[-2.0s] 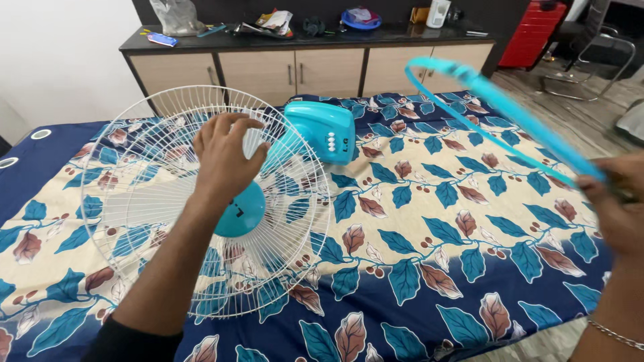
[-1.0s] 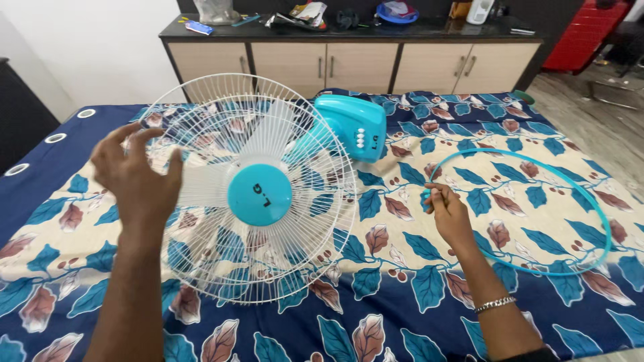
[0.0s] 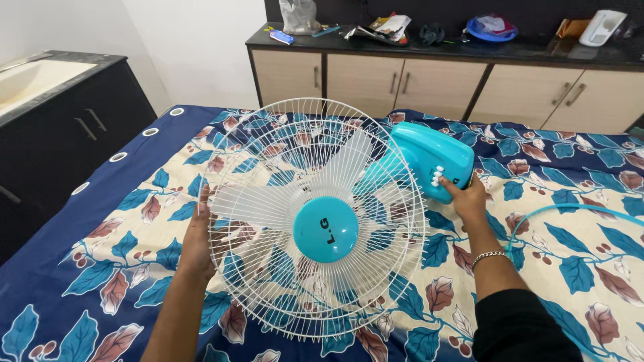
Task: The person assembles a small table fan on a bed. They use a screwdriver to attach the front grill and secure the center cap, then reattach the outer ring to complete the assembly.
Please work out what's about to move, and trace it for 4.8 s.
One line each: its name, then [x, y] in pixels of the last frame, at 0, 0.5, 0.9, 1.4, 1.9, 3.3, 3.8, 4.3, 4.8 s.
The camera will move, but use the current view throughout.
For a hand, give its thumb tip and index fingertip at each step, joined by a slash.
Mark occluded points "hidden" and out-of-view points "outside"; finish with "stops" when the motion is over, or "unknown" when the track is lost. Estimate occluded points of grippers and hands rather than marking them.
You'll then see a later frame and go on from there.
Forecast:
white wire front grill: [317, 225] [332, 217] [347, 218] [348, 221] [344, 222] [423, 235] [488, 196] [500, 154] [470, 151]
round turquoise center cap: [325, 229] [338, 220] [351, 220] [350, 221] [347, 219] [417, 225] [480, 191] [496, 158] [464, 155]
turquoise table fan body with blades: [354, 183] [361, 178] [373, 178] [365, 183] [365, 183] [365, 183] [365, 183] [369, 184] [369, 174]
small yellow screwdriver: [471, 179] hidden hidden hidden [465, 235] [592, 309] [574, 320] [521, 269] [506, 255]
left hand: [201, 203]/[209, 187] [223, 160]/[230, 148] [250, 139]/[257, 132] [229, 169]/[228, 160] [260, 213]/[245, 197] [338, 304]/[332, 313] [264, 179]/[225, 153] [252, 188]/[254, 176] [248, 179]/[250, 168]
right hand: [441, 180]/[454, 173] [464, 196]/[479, 191] [475, 219]/[492, 221] [477, 218]/[489, 209] [451, 223]/[449, 211] outside/[546, 259] [596, 296]/[569, 267] [548, 256]/[533, 231] [535, 238]/[524, 212]

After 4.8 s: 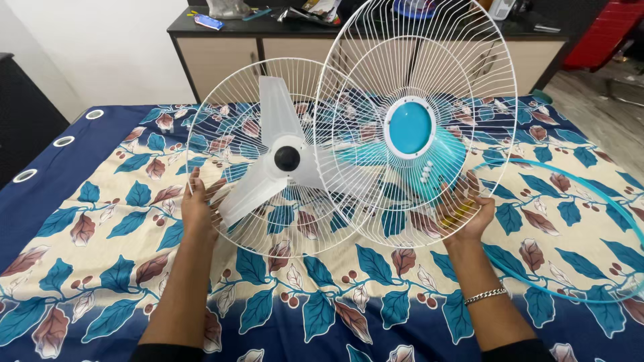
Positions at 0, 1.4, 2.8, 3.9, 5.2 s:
white wire front grill: [415, 123] [352, 219] [323, 261] [326, 226] [337, 201]
round turquoise center cap: [410, 128] [353, 212] [324, 252] [326, 221] [342, 198]
turquoise table fan body with blades: [324, 158] [318, 143] stops
small yellow screwdriver: [458, 214] [452, 256] [429, 247] [442, 269] [439, 263]
left hand: [195, 180]/[195, 168] [188, 207]/[184, 212] [220, 225]/[232, 230] [209, 216]/[227, 201] [322, 215]/[308, 195]
right hand: [479, 195]/[467, 173] [458, 233]/[438, 212] [417, 247]/[407, 239] [421, 226]/[413, 221] [440, 230]/[425, 220]

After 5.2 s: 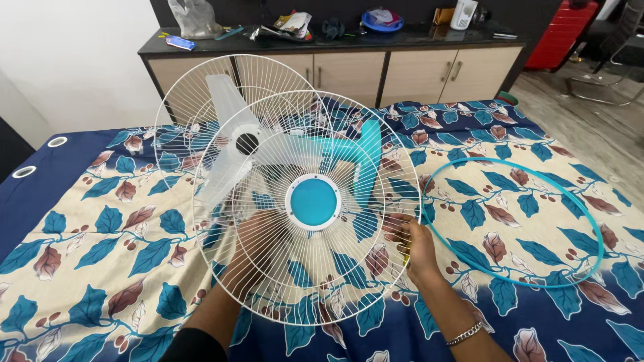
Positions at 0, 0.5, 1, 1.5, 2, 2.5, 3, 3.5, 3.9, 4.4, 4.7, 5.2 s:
white wire front grill: [308, 205] [306, 231] [276, 268] [277, 279] [280, 277] [282, 281] [282, 287] stops
round turquoise center cap: [313, 202] [309, 225] [269, 268] [269, 282] [275, 280] [272, 285] [275, 301] stops
small yellow screwdriver: [408, 257] [395, 236] [383, 215] [332, 231] [299, 251] [291, 248] [293, 260] [283, 264] [276, 266] [278, 268] [278, 267] [277, 272]
left hand: [292, 220]/[280, 202] [219, 187]/[245, 188] [172, 266]/[191, 245] [163, 269]/[198, 254] [170, 269]/[205, 251] [170, 267]/[188, 243] [180, 261]/[169, 245] [281, 291]/[280, 280] stops
right hand: [406, 226]/[392, 217] [406, 234]/[391, 227] [376, 212]/[386, 209] [322, 235]/[324, 225] [295, 258]/[294, 249] [291, 254]/[293, 241] [287, 256]/[293, 252] [267, 280]/[288, 259] [275, 271]/[279, 253] [276, 274]/[281, 258] [277, 274]/[284, 257] [269, 284]/[272, 256]

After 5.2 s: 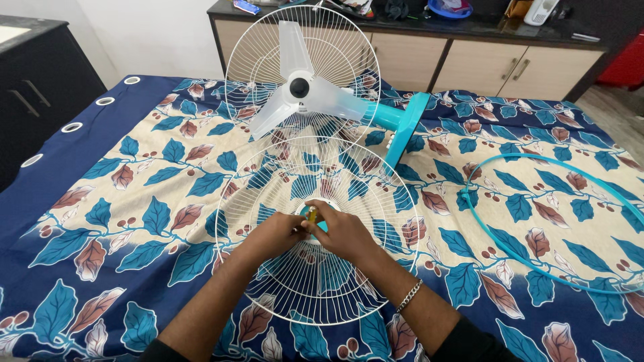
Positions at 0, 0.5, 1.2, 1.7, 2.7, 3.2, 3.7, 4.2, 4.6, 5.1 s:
small yellow screwdriver: [312, 217] [306, 223] [310, 221] [308, 215] [304, 223] [303, 223] [299, 221] [301, 214] stops
left hand: [307, 236]/[307, 229] [306, 238]/[306, 234] [309, 235]/[309, 228] [306, 235]/[307, 232] [307, 231]/[308, 225] [303, 230]/[310, 217] [307, 234]/[310, 207] [309, 233]/[307, 201] [307, 233]/[311, 196] [311, 230]/[312, 192]
right hand: [304, 225]/[309, 203] [303, 221]/[296, 191] [308, 218]/[298, 201] [299, 221]/[302, 205] [303, 218]/[297, 205] [297, 229]/[287, 207] [297, 227]/[289, 214] [297, 226]/[298, 214] stops

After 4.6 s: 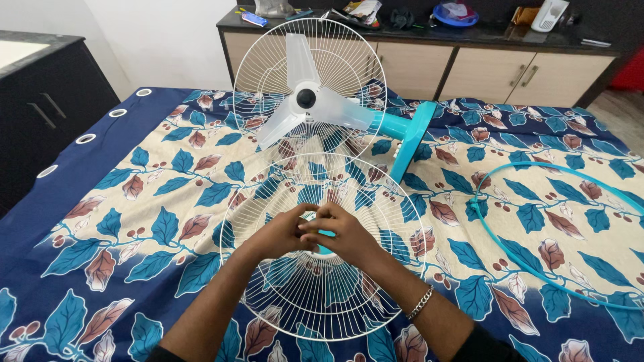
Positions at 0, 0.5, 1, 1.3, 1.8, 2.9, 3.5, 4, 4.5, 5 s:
small yellow screwdriver: [310, 229] [312, 230] [314, 232] [310, 227] [308, 229] [310, 226] [326, 203] [326, 213] [342, 211] [386, 194]
left hand: [314, 247]/[318, 210] [317, 244]/[319, 206] [307, 237]/[315, 204] [311, 243]/[314, 205] [311, 247]/[317, 219] [303, 253]/[306, 244] [305, 258]/[319, 250] [314, 226]/[323, 209] [309, 208]/[301, 184] [238, 199]/[244, 195]
right hand: [306, 242]/[303, 229] [307, 242]/[301, 227] [302, 239]/[296, 215] [303, 233]/[294, 217] [307, 243]/[299, 226] [307, 232]/[299, 213] [320, 209]/[317, 208] [324, 214]/[320, 226] [330, 212]/[329, 215] [373, 198]/[376, 202]

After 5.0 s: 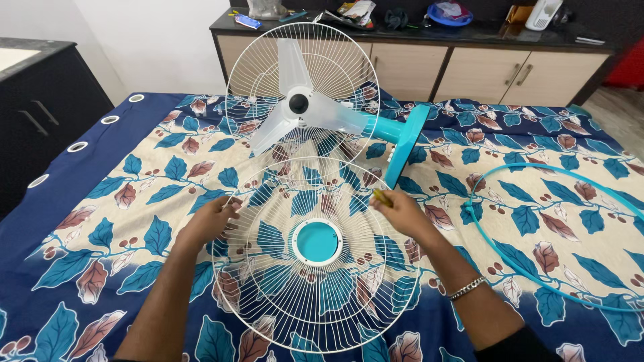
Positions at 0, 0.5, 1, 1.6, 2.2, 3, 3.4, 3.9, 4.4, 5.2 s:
white wire front grill: [316, 249] [332, 243] [378, 230] [387, 193] [306, 235] [294, 238] stops
round turquoise center cap: [317, 242] [317, 242] [317, 242] [264, 208] [158, 185] [399, 221] [454, 243] [465, 258] [470, 259] [460, 259]
small yellow screwdriver: [382, 198] [437, 223] [498, 232] [514, 218] [401, 210] [450, 227] [497, 243] [500, 258] [482, 262] [492, 252]
left hand: [233, 206]/[240, 201] [247, 185]/[255, 183] [307, 234]/[306, 207] [260, 206]/[253, 197] [141, 182]/[128, 177] [385, 214]/[379, 199] [432, 236]/[427, 212] [424, 244]/[426, 231] [444, 269]/[453, 251] [432, 269]/[440, 263]
right hand: [370, 202]/[373, 206] [429, 230]/[420, 221] [480, 224]/[474, 226] [497, 208]/[489, 210] [389, 210]/[385, 211] [432, 232]/[427, 231] [476, 248]/[476, 253] [482, 265]/[486, 269] [471, 268]/[465, 260] [480, 260]/[480, 249]

